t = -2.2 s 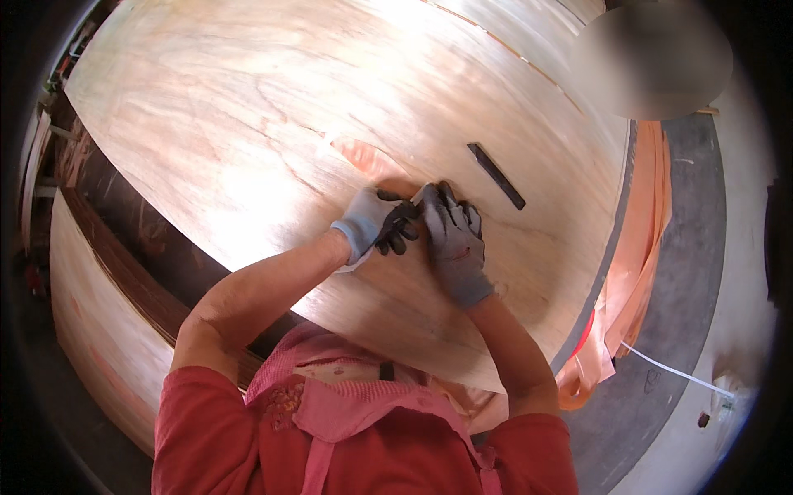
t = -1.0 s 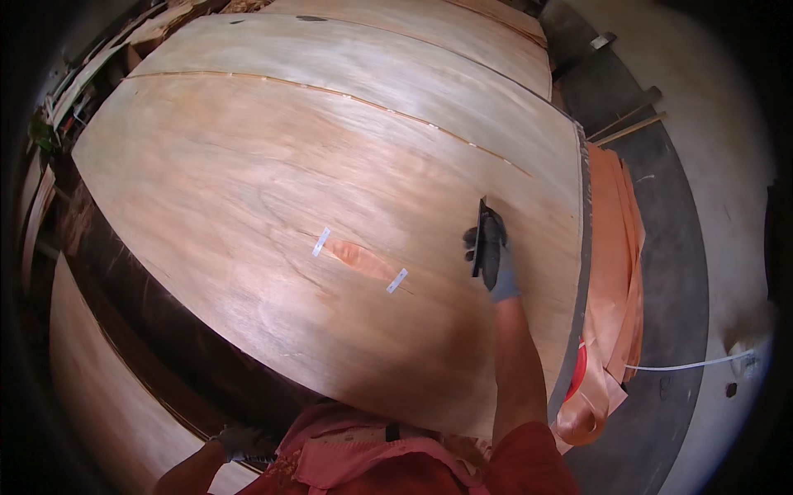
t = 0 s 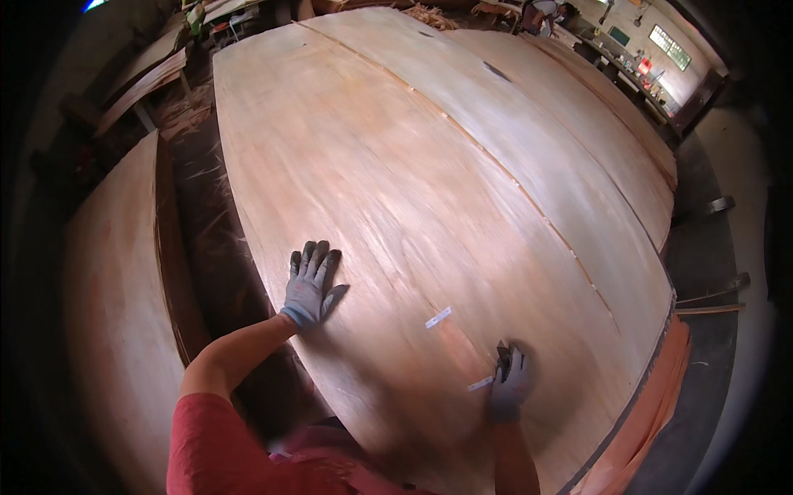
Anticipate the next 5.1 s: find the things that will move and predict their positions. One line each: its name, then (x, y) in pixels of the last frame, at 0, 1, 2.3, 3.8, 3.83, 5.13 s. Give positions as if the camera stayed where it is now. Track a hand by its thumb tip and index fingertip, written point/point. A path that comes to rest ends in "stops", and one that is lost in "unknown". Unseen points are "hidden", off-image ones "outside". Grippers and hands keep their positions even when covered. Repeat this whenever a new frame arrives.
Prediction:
black utility knife: (502, 359) (348, 256) (330, 244) hidden hidden hidden
long veneer scrap with a knot: hidden hidden hidden (331, 279) (328, 282) (168, 154)
left hand: (343, 288)/(333, 250) (238, 270)/(232, 246) (222, 385)/(224, 382) (320, 312)/(319, 308) (319, 312)/(318, 308) (148, 130)/(155, 126)
right hand: (498, 364)/(510, 346) (350, 260)/(343, 236) (334, 233)/(332, 219) (325, 230)/(329, 200) (325, 230)/(329, 200) (276, 141)/(278, 126)

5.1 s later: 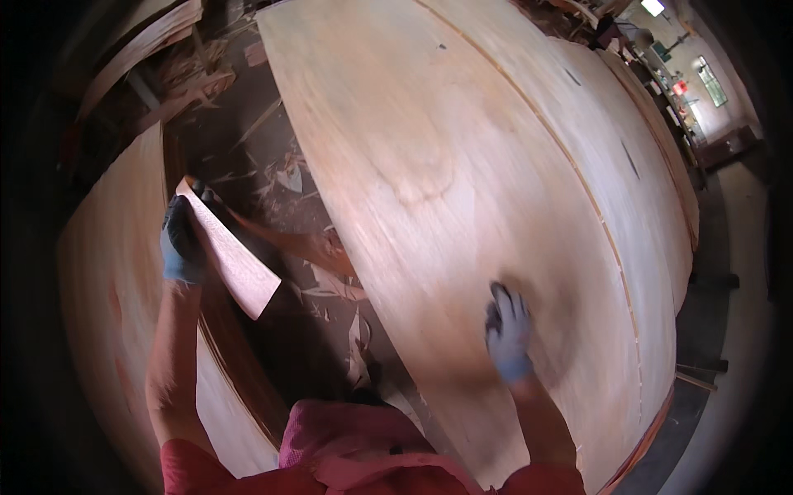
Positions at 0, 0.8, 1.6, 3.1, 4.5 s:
black utility knife: hidden (444, 253) hidden (477, 78) (449, 70)
long veneer scrap with a knot: (229, 254) outside (435, 75) (445, 66) (436, 62)
left hand: (170, 203)/(183, 189) outside (429, 46)/(435, 46) (438, 52)/(445, 36) (444, 52)/(447, 33)
right hand: (493, 314)/(496, 287) (449, 245)/(460, 226) (447, 98)/(461, 103) (463, 71)/(467, 78) (453, 76)/(451, 69)

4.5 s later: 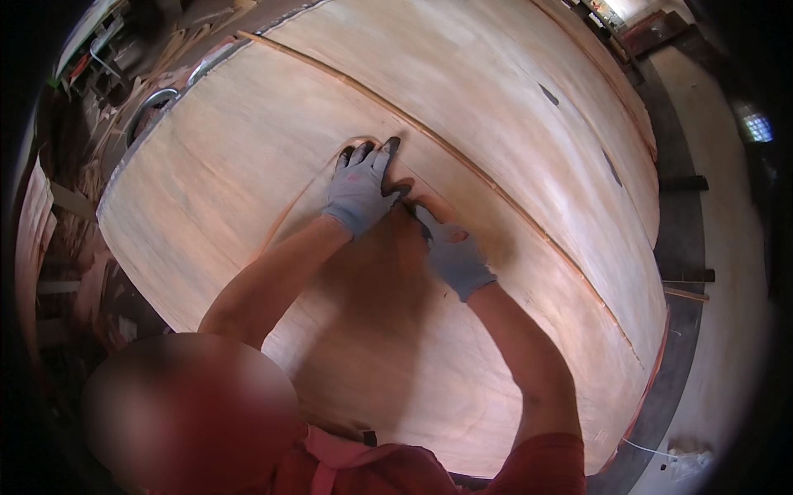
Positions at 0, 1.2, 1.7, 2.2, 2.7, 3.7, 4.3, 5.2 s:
black utility knife: (418, 215) (407, 177) (445, 241) (498, 245) stops
long veneer scrap with a knot: (396, 217) (415, 225) (415, 222) (409, 222) (179, 161) (170, 374) hidden hidden
white perforated tape strip: hidden hidden hidden hidden hidden hidden (245, 440) (344, 228)
left hand: (401, 185)/(391, 139) (407, 194)/(393, 135) (407, 191)/(391, 136) (406, 190)/(389, 138) (255, 163)/(228, 133) (162, 373)/(142, 349) (246, 444)/(250, 432) (353, 214)/(362, 216)
right hand: (431, 234)/(419, 210) (439, 189)/(408, 171) (459, 266)/(452, 234) (438, 226)/(447, 197) (418, 210)/(415, 201) (420, 197)/(421, 189) (436, 201)/(424, 184) (415, 206)/(409, 189)

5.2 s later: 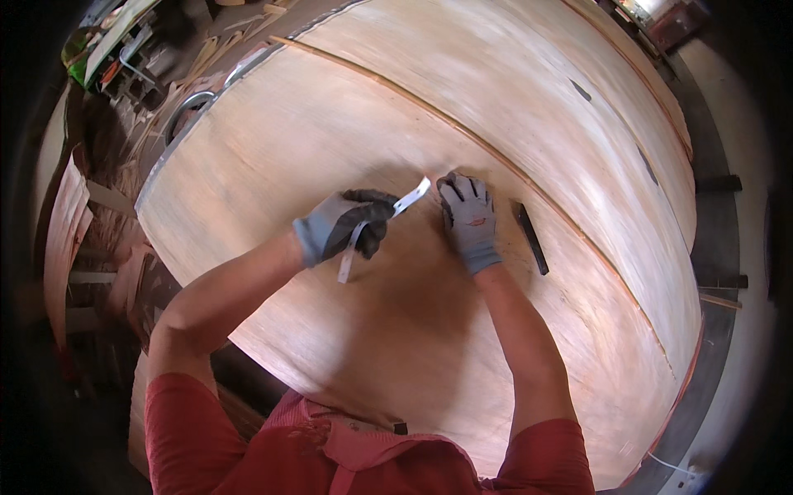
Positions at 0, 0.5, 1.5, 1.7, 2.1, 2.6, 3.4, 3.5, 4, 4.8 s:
white perforated tape strip: (378, 219) (391, 205) (409, 201) (438, 223) (436, 235) (425, 202) (488, 266) (492, 271) (520, 302) (526, 271)
left hand: (387, 206)/(395, 208) (416, 181)/(422, 186) (395, 194)/(389, 197) (450, 218)/(446, 228) (455, 219)/(451, 234) (422, 209)/(415, 212) (552, 289)/(544, 300) (548, 290)/(540, 300) (512, 278)/(507, 279) (518, 269)/(514, 261)
right hand: (448, 201)/(443, 184) (448, 201)/(455, 164) (454, 199)/(446, 170) (500, 222)/(514, 188) (461, 249)/(466, 218) (464, 247)/(472, 222) (551, 312)/(561, 288) (549, 312)/(555, 287) (550, 317)/(544, 297) (549, 315)/(543, 294)

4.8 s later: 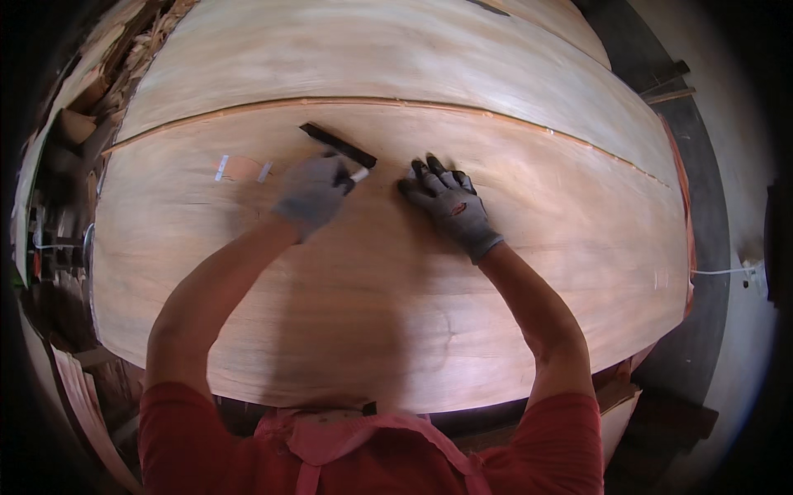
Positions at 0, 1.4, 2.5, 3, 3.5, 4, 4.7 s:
black utility knife: (338, 145) (196, 232) hidden hidden hidden hidden hidden
white perforated tape strip: (357, 177) (145, 302) (120, 406) (81, 352) hidden hidden hidden
left hand: (344, 181)/(338, 176) (149, 316)/(142, 310) (126, 413)/(123, 409) (82, 359)/(84, 355) (53, 358)/(51, 349) (133, 345)/(128, 342) (146, 365)/(146, 362)
right hand: (428, 200)/(405, 186) (204, 233)/(202, 225) (154, 236)/(151, 221) (116, 223)/(121, 208) (114, 229)/(124, 209) (146, 302)/(151, 283) (157, 297)/(159, 280)

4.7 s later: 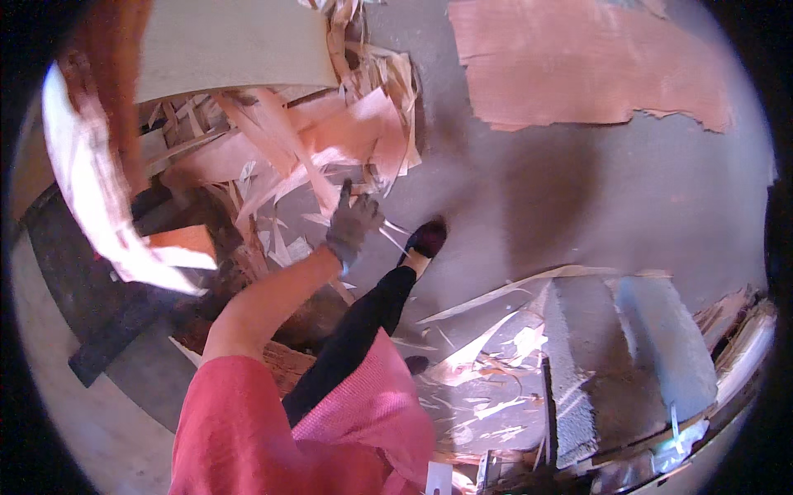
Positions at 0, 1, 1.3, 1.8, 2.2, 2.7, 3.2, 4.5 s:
pointed reddish veneer scrap: (297, 155) hidden hidden hidden hidden hidden hidden (662, 454)
right hand: (553, 457)/(567, 460) outside/(578, 492) outside (668, 453)/(670, 453) (665, 455)/(666, 458) unknown

